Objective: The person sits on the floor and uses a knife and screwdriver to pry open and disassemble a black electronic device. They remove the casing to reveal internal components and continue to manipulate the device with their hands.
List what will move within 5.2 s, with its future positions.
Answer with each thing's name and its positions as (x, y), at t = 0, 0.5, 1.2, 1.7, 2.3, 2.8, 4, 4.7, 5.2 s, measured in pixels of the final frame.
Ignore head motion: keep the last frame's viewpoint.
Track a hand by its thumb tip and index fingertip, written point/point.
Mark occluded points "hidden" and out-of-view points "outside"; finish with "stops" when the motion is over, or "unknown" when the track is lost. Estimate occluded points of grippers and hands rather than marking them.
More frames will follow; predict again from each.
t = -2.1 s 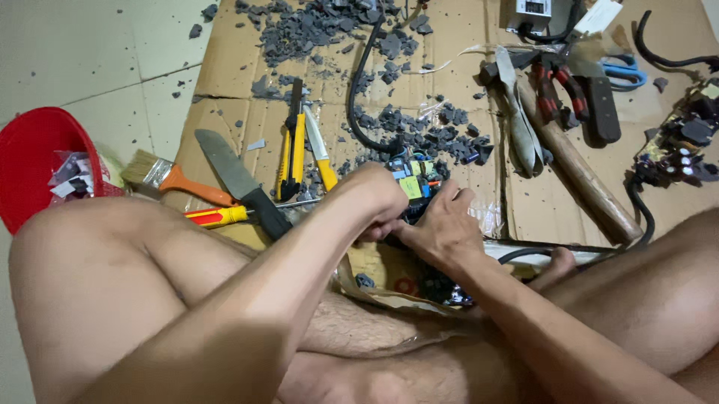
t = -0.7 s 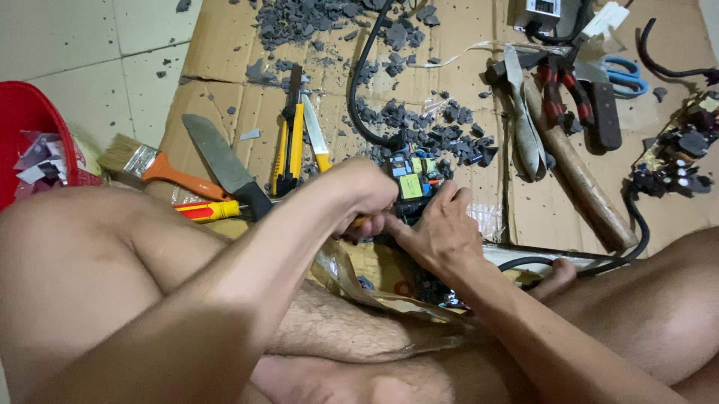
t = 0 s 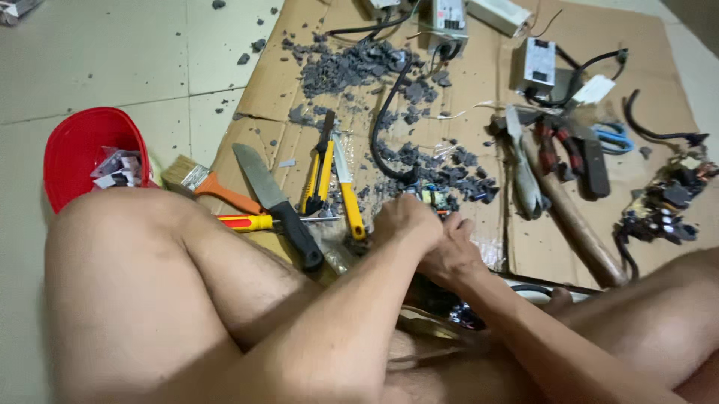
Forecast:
circuit board with black cables: (439, 211) (426, 238) (426, 240) (427, 242) (433, 246) (438, 253) (436, 264) (442, 269) (432, 280)
small yellow-handled screwdriver: (380, 250) (376, 256) hidden hidden (395, 243) (400, 220) (405, 226) hidden hidden
left hand: (429, 233)/(425, 230) (365, 240)/(367, 251) (390, 235)/(387, 236) (406, 274)/(406, 276) (391, 260)/(404, 264) (396, 244)/(407, 252) (405, 268)/(406, 264) (400, 229)/(405, 237) (408, 241)/(406, 236)
right hand: (411, 258)/(438, 237) (402, 259)/(445, 230) (403, 252)/(442, 235) (414, 258)/(441, 235) (410, 265)/(449, 235) (406, 255)/(437, 239) (415, 235)/(422, 248) (424, 232)/(416, 257) (412, 239)/(417, 250)

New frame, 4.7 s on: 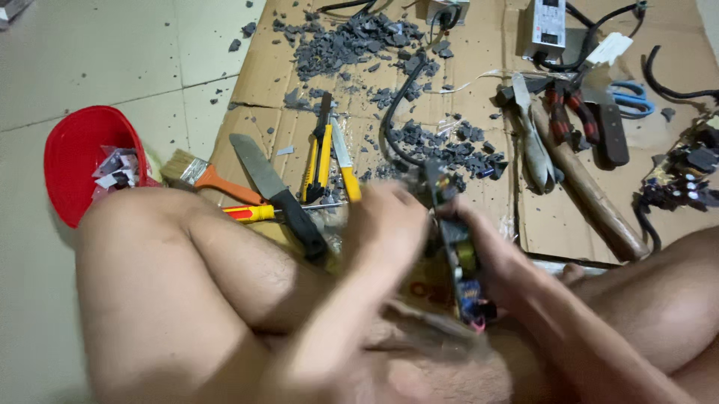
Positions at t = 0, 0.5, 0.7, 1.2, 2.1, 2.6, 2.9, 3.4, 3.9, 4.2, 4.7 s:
circuit board with black cables: (456, 245) (446, 257) (446, 257) (452, 281) (444, 252) (444, 254) (444, 252) (446, 249) (446, 247) (439, 250) (440, 255)
small yellow-handled screwdriver: hidden hidden hidden hidden (412, 178) (406, 168) (390, 198) (380, 214) (412, 164) (417, 187) hidden
left hand: (410, 204)/(416, 213) (419, 216)/(417, 212) (429, 221)/(416, 212) (423, 222)/(419, 229) (430, 201)/(422, 212) (439, 174)/(413, 190) (430, 181)/(418, 186) (404, 185)/(403, 186) (408, 174)/(408, 188) (407, 211)/(411, 204) (410, 208)/(412, 208)
right hand: (435, 207)/(428, 234) (423, 216)/(428, 228) (423, 213)/(430, 224) (426, 212)/(418, 224) (424, 206)/(431, 216) (429, 211)/(437, 222) (429, 211)/(438, 222) (430, 213)/(442, 221) (423, 205)/(436, 216) (422, 210)/(435, 219) (423, 212)/(438, 220)

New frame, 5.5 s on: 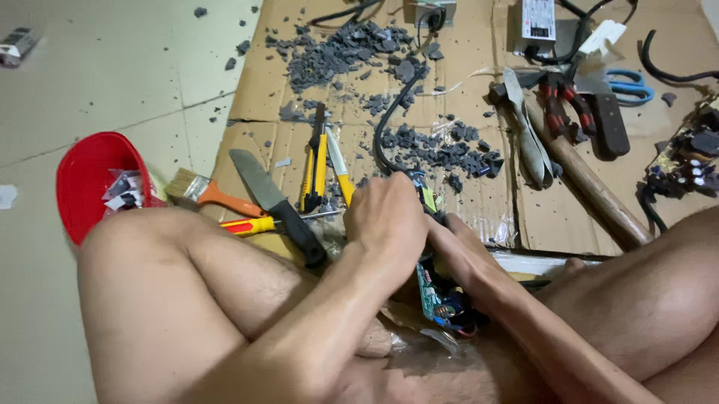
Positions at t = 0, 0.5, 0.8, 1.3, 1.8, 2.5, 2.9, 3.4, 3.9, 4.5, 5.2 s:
circuit board with black cables: (434, 267) (436, 261) (435, 257) (438, 254) (441, 255) (434, 258) (443, 212) stops
small yellow-handled screwdriver: hidden (387, 196) (405, 189) (369, 175) (382, 168) (394, 188) (353, 183) (393, 188) (390, 190) (387, 192) (376, 178)
left hand: (417, 229)/(411, 227) (389, 202)/(388, 213) (403, 207)/(408, 217) (399, 181)/(385, 195) (405, 191)/(397, 191) (388, 186)/(392, 193) (359, 188)/(367, 192) (381, 196)/(391, 200) (387, 202)/(388, 205) (375, 207)/(373, 216) (406, 184)/(393, 196)
right hand: (410, 216)/(426, 231) (416, 224)/(442, 226) (411, 214)/(438, 219) (410, 215)/(436, 221) (422, 220)/(440, 223) (412, 224)/(430, 223) (427, 237)/(456, 180) (429, 243)/(457, 194) (445, 240)/(456, 185) (432, 241)/(457, 197) (423, 244)/(454, 192)

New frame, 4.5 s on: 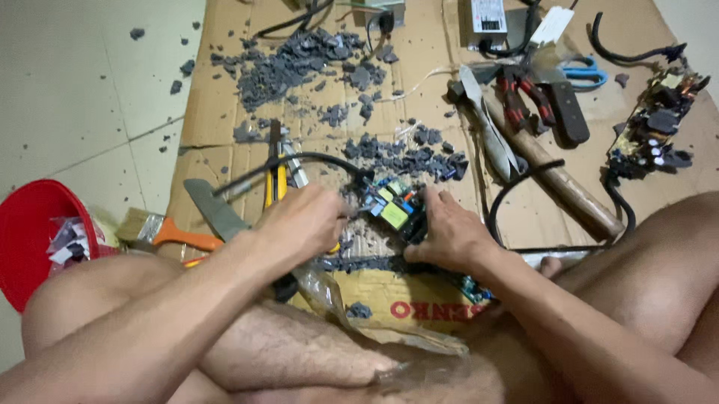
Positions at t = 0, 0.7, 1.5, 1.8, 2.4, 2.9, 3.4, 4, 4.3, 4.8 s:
circuit board with black cables: (412, 224) (408, 227) (409, 229) (410, 231) (413, 242) (401, 235) (406, 233) (405, 231) (405, 228) (406, 225)
small yellow-handled screwdriver: (351, 212) (337, 198) (338, 204) (320, 204) (334, 228) (336, 246) (342, 237) (347, 233) (351, 232) (357, 231)
left hand: (340, 230)/(339, 238) (368, 202)/(358, 213) (362, 225)/(356, 227) (346, 227)/(338, 230) (335, 241)/(342, 241) (349, 261)/(346, 258) (342, 252)/(350, 248) (345, 247)/(354, 245) (354, 242)/(352, 237) (381, 266)/(379, 265)
right hand: (403, 256)/(424, 206) (394, 261)/(420, 202) (393, 261)/(421, 206) (390, 251)/(407, 210) (389, 244)/(395, 228) (381, 256)/(400, 219) (383, 251)/(418, 211) (381, 251)/(415, 212) (397, 255)/(419, 215) (394, 250)/(418, 211)

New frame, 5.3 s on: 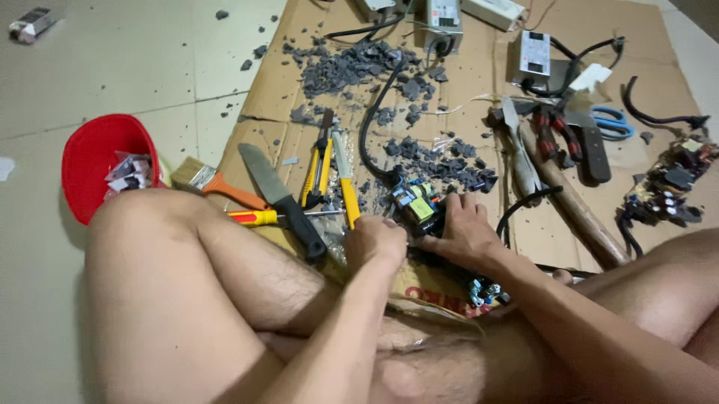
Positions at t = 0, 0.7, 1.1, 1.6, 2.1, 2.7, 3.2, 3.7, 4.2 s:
circuit board with black cables: (433, 222) (455, 233) (450, 244) (448, 238) (421, 221) (415, 222) (411, 222) (422, 196) (417, 226)
small yellow-handled screwdriver: (392, 218) (393, 201) (399, 192) (416, 189) (404, 199) (389, 211) (380, 215) (352, 227) (366, 223)
left hand: (394, 228)/(397, 234) (391, 228)/(394, 223) (392, 222)/(394, 207) (416, 226)/(410, 206) (383, 243)/(387, 231) (383, 219)/(386, 211) (378, 220)/(380, 220) (353, 233)/(352, 225) (364, 239)/(363, 238)
right hand: (419, 246)/(445, 211) (433, 213)/(442, 224) (432, 222)/(447, 216) (432, 226)/(442, 203) (418, 236)/(431, 221) (421, 239)/(431, 227) (417, 243)/(425, 231) (431, 220)/(434, 200) (391, 241)/(420, 207)

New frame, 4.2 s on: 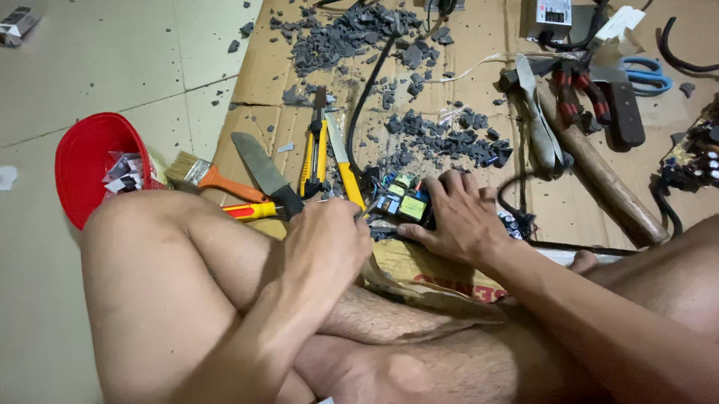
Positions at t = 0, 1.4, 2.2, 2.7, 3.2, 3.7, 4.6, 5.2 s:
small yellow-handled screwdriver: (366, 212) (358, 207) (367, 195) (371, 203) hidden hidden (374, 210) (372, 212)
left hand: (365, 230)/(365, 228) (352, 212)/(357, 209) (368, 225)/(368, 228) (372, 219)/(371, 233) (366, 225)/(363, 226) (378, 242)/(373, 242) (371, 229)/(363, 235) (369, 226)/(365, 223)
right hand: (397, 227)/(427, 188) (409, 224)/(429, 192) (408, 224)/(429, 193) (409, 227)/(431, 195) (412, 225)/(430, 194) (410, 227)/(434, 196) stops

